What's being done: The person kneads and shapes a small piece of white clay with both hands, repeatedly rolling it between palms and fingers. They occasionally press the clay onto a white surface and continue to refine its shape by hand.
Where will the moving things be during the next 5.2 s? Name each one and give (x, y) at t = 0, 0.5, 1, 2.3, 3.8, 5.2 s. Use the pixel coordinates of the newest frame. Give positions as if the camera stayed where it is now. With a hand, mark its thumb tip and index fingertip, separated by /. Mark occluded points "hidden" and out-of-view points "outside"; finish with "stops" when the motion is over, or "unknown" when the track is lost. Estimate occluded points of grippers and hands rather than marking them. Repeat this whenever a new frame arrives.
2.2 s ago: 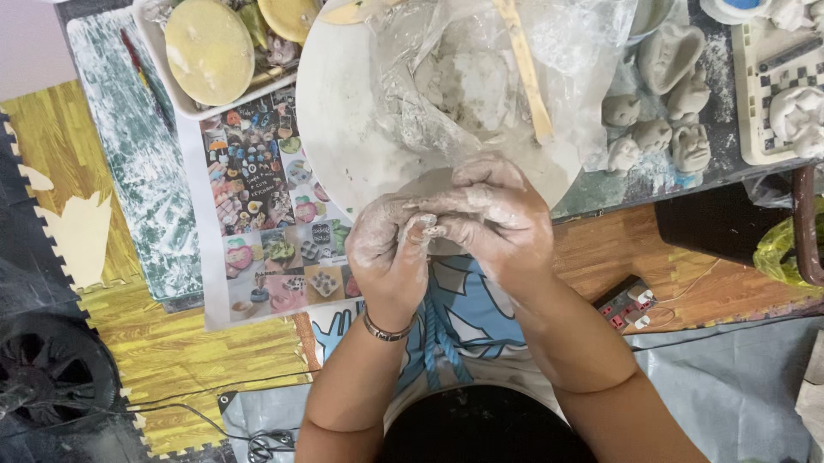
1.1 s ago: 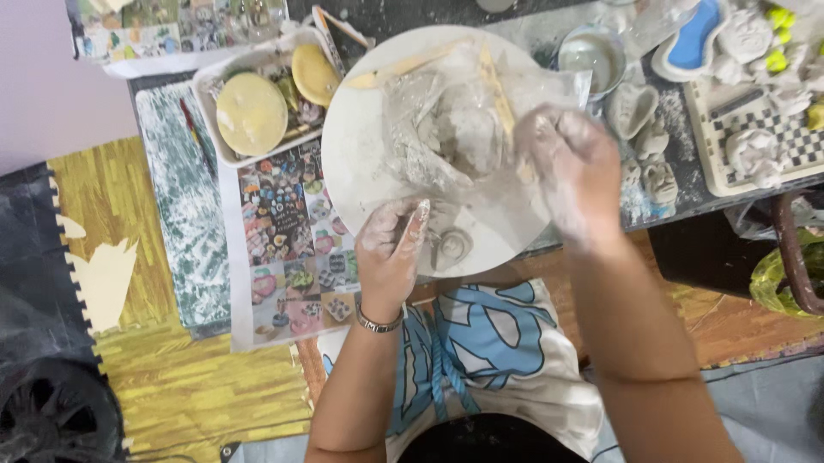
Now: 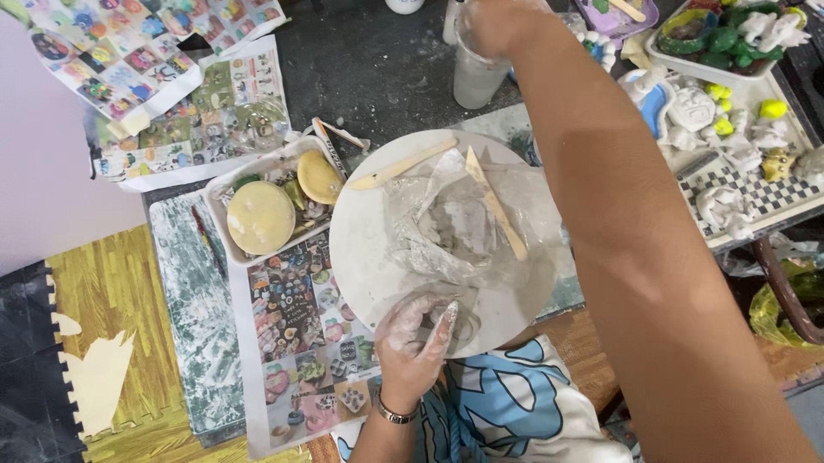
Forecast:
left hand: (450, 312)/(442, 299) (441, 314)/(436, 298) (419, 305)/(423, 289) (327, 381)/(406, 296) (333, 390)/(411, 300) (322, 423)/(384, 313)

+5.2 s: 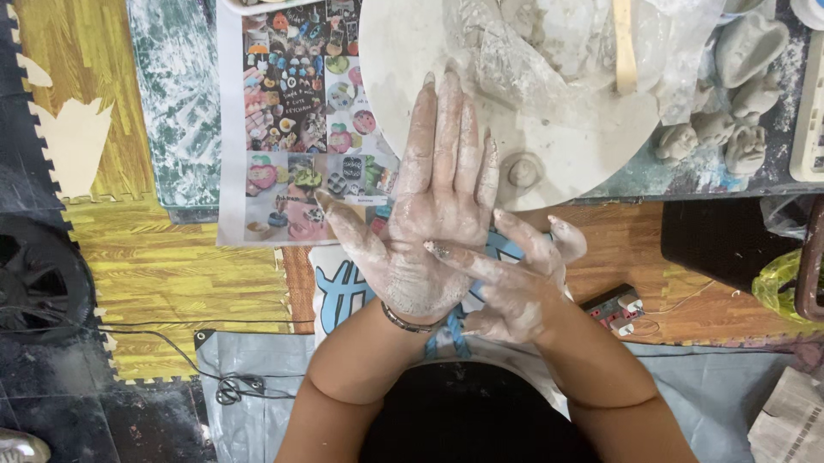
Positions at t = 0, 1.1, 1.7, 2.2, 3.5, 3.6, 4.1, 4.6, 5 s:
left hand: (315, 208)/(436, 95) outside/(523, 350) outside/(468, 302) (323, 426)/(475, 288) (341, 414)/(491, 287) (337, 415)/(479, 278) (320, 404)/(455, 274) (300, 405)/(419, 256) (305, 398)/(421, 256)
right hand: (464, 321)/(482, 259) (487, 429)/(522, 292) (459, 425)/(501, 290) (482, 404)/(499, 413) (456, 419)/(468, 394) (448, 426)/(463, 391) (450, 412)/(490, 353) (464, 455)/(499, 448) outside/(518, 394)

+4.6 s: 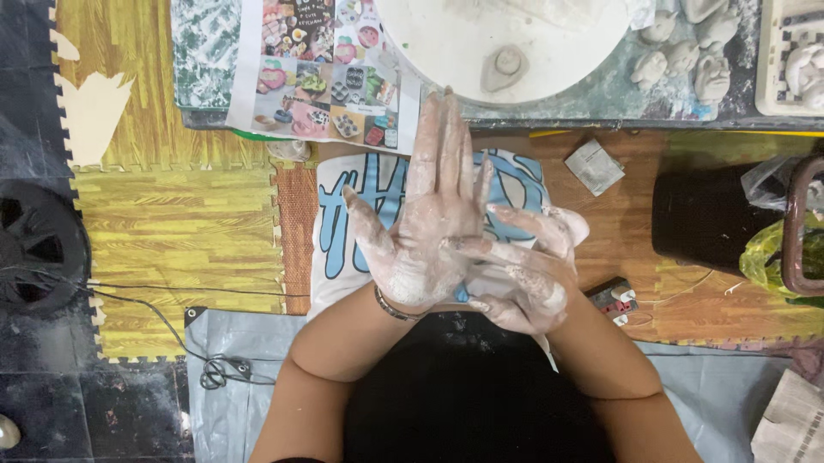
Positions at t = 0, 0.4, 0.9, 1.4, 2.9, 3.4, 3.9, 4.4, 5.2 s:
left hand: (339, 197)/(434, 108) (343, 193)/(436, 105) (495, 247)/(480, 202) (480, 222)/(478, 198) (473, 236)/(468, 212) (478, 249)/(483, 209) (492, 252)/(487, 225) (452, 221)/(468, 216) (448, 213)/(491, 212)
right hand: (468, 296)/(496, 246) (486, 300)/(513, 217) (591, 268)/(580, 165) (596, 280)/(578, 176) (524, 239)/(607, 184) (518, 261)/(602, 197) (503, 271)/(510, 237) (507, 271)/(568, 237) (493, 230)/(507, 190)

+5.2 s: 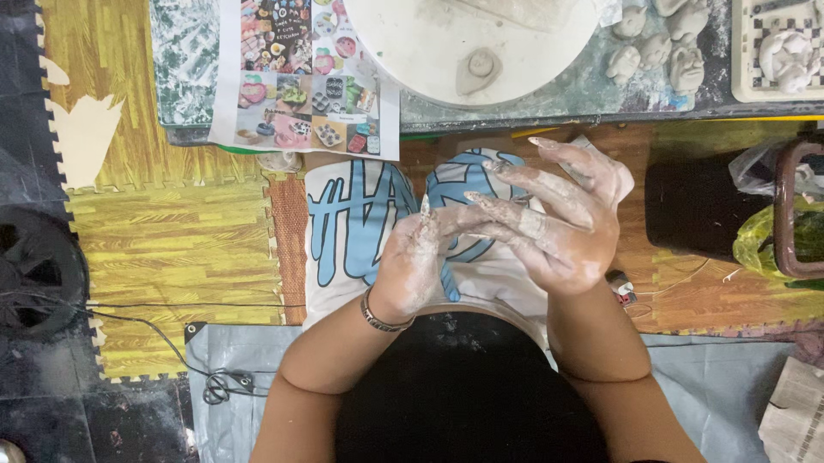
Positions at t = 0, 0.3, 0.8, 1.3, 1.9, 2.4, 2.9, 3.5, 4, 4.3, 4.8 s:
left hand: (432, 221)/(475, 218) (425, 227)/(480, 215) (429, 225)/(475, 216) (361, 177)/(461, 118) (335, 203)/(445, 129) (400, 204)/(517, 156) (459, 207)/(534, 175) (393, 204)/(504, 156) (370, 208)/(488, 148) (364, 198)/(492, 153) (389, 199)/(505, 204)
right hand: (475, 234)/(484, 195) (493, 198)/(499, 185) (488, 228)/(503, 204) (443, 254)/(442, 223) (450, 250)/(503, 136) (485, 214)/(576, 113) (526, 183)/(608, 102) (532, 231)/(557, 149) (485, 263)/(491, 173) (487, 256)/(539, 158) (490, 247)/(509, 193)

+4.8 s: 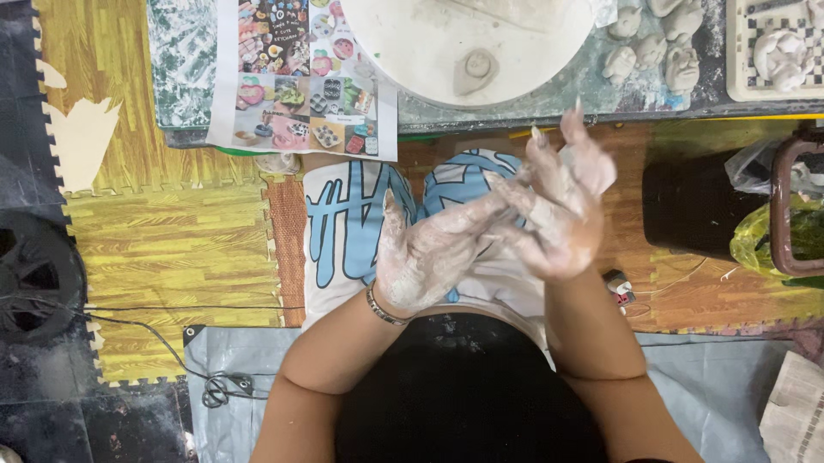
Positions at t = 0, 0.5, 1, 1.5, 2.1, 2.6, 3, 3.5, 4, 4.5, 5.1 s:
left hand: (383, 202)/(499, 205) (405, 205)/(497, 219) (414, 208)/(491, 216) (418, 210)/(489, 216) (408, 190)/(496, 199) (383, 183)/(479, 163) (379, 181)/(477, 158) (318, 186)/(433, 115) (310, 191)/(405, 111) stops
right hand: (485, 248)/(502, 194) (494, 214)/(497, 186) (484, 228)/(491, 198) (482, 233)/(494, 196) (479, 246)/(496, 211) (471, 242)/(468, 218) (448, 264)/(451, 229) (432, 273)/(430, 208) (418, 295)/(413, 236) (432, 275)/(429, 208) (444, 312)/(441, 264)

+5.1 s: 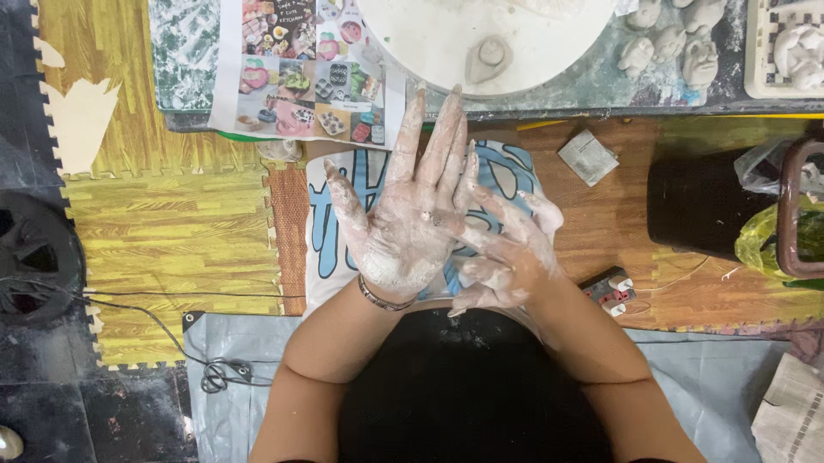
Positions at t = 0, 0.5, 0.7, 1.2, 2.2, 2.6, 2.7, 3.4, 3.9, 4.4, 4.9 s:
left hand: (323, 170)/(422, 94) (325, 170)/(422, 96) (324, 172)/(423, 96) (498, 227)/(471, 165) (433, 207)/(452, 196) (448, 272)/(513, 266) (469, 278)/(535, 270) (511, 246)/(559, 261) (499, 256)/(533, 279) (457, 272)/(488, 293) (478, 268)/(477, 230)
right hand: (453, 304)/(455, 255) (452, 296)/(452, 236) (444, 286)/(461, 219) (575, 271)/(586, 139) (577, 247)/(557, 155) (496, 295)/(491, 241) (501, 308)/(486, 264) (492, 299)/(482, 273) (502, 296)/(503, 279) (510, 294)/(491, 232) (504, 312)/(472, 279)

